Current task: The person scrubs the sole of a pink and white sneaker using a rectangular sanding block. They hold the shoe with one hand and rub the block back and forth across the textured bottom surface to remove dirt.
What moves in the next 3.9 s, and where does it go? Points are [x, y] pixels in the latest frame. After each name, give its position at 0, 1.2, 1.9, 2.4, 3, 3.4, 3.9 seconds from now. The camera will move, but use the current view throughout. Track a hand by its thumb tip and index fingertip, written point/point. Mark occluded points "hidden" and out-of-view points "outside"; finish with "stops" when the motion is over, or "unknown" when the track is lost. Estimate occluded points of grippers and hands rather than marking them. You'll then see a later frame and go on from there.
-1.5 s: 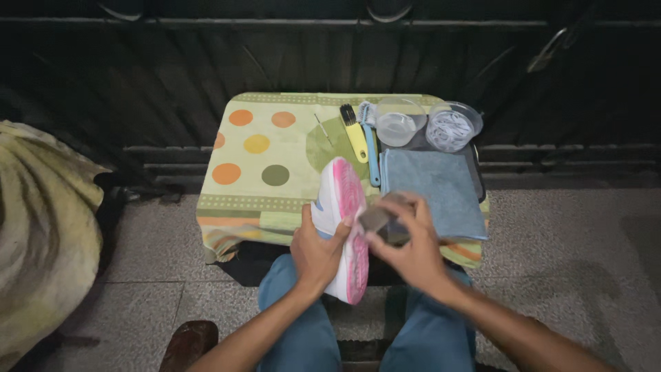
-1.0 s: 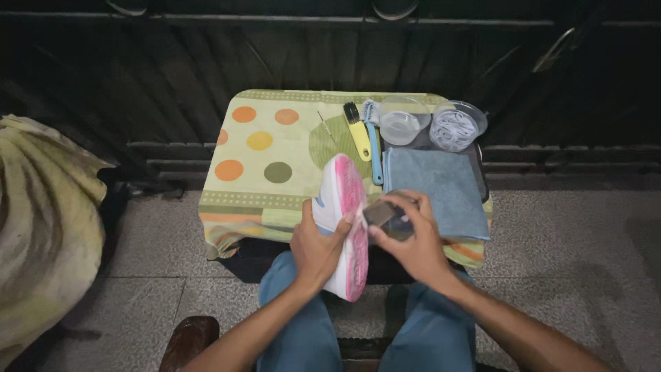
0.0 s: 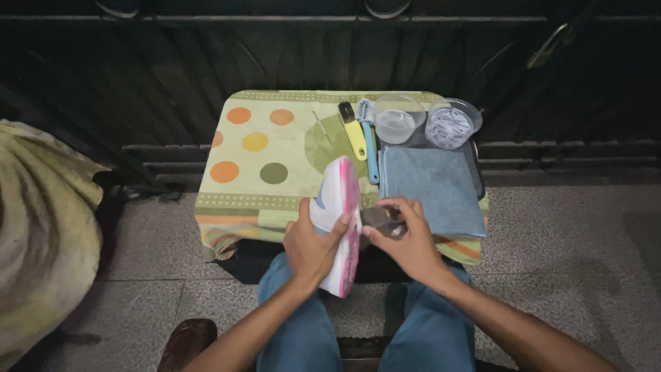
brown rectangular scrubbing block: [381, 222] [388, 209] [383, 222] [388, 211] [385, 213] [377, 227] [393, 207]
right hand: [366, 233]/[379, 205] [372, 222]/[388, 191] [364, 235]/[379, 204] [373, 219]/[385, 197] [369, 230]/[384, 197] [360, 243]/[373, 208] [375, 221]/[390, 188]

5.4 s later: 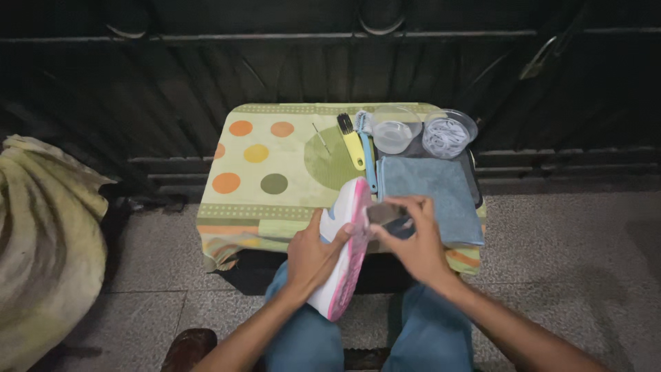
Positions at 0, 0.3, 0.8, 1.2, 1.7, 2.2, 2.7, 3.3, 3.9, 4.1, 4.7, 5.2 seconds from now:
left hand: [352, 226]/[330, 220] [352, 227]/[329, 221] [349, 224]/[331, 223] [353, 224]/[337, 224] [354, 227]/[333, 223] [355, 233]/[328, 218] [356, 236]/[328, 218] [354, 232]/[328, 218] [360, 237]/[332, 223] stops
right hand: [372, 229]/[386, 200] [374, 228]/[390, 201] [369, 236]/[384, 205] [375, 223]/[392, 191] [371, 231]/[385, 200] [373, 228]/[383, 205] [377, 221]/[386, 204] [373, 233]/[386, 204] [377, 229]/[388, 208] [381, 220]/[392, 201] [383, 213]/[392, 204] [382, 221]/[392, 205]

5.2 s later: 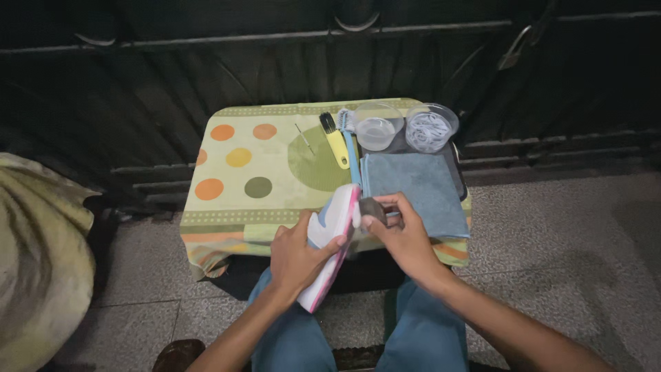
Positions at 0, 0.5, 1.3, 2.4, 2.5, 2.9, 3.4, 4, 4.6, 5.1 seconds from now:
pink and white sneaker: [329, 246] [331, 241] [328, 245] [330, 264] [330, 264] [324, 261] [322, 257] [321, 252] [307, 235] [284, 220]
brown rectangular scrubbing block: [374, 213] [379, 203] [375, 214] [377, 202] [369, 216] [342, 250] [348, 233] [336, 255] [328, 272] [326, 277]
left hand: [344, 241]/[316, 222] [344, 245]/[317, 217] [342, 246]/[314, 226] [334, 221]/[332, 227] [330, 220]/[332, 227] [327, 213]/[328, 224] [323, 213]/[325, 223] [313, 210]/[321, 221] [280, 199]/[298, 204] [239, 199]/[264, 193]
right hand: [365, 218]/[375, 202] [371, 204]/[380, 194] [364, 223]/[375, 197] [358, 229]/[373, 192] [350, 245]/[364, 212] [335, 282]/[331, 247] [336, 266]/[340, 229] [328, 291]/[328, 254] [325, 313]/[324, 274] [321, 317]/[315, 278]

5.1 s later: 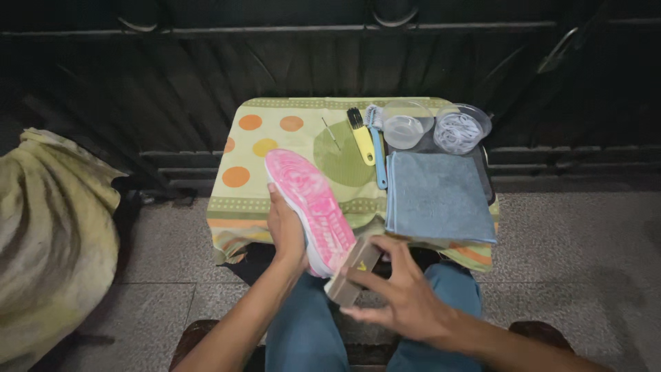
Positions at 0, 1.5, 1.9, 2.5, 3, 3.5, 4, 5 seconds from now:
pink and white sneaker: [312, 213] [335, 224] [335, 240] [346, 252] [348, 258] [345, 268] stops
brown rectangular scrubbing block: [353, 271] [370, 251] [365, 256] [390, 218] [394, 212] [383, 228] [380, 223] [393, 209]
left hand: [270, 188]/[292, 185] [320, 169]/[348, 191] [326, 181]/[349, 205] [336, 200]/[352, 219] [351, 216]/[356, 228] [356, 214]/[363, 226] [352, 214]/[358, 227] [360, 219]/[350, 239]
right hand: [346, 311]/[344, 271] [356, 291]/[362, 249] [353, 298]/[354, 254] [373, 250]/[386, 208] [378, 242]/[388, 201] [366, 267]/[371, 226] [368, 259]/[373, 218] [379, 239]/[387, 200]

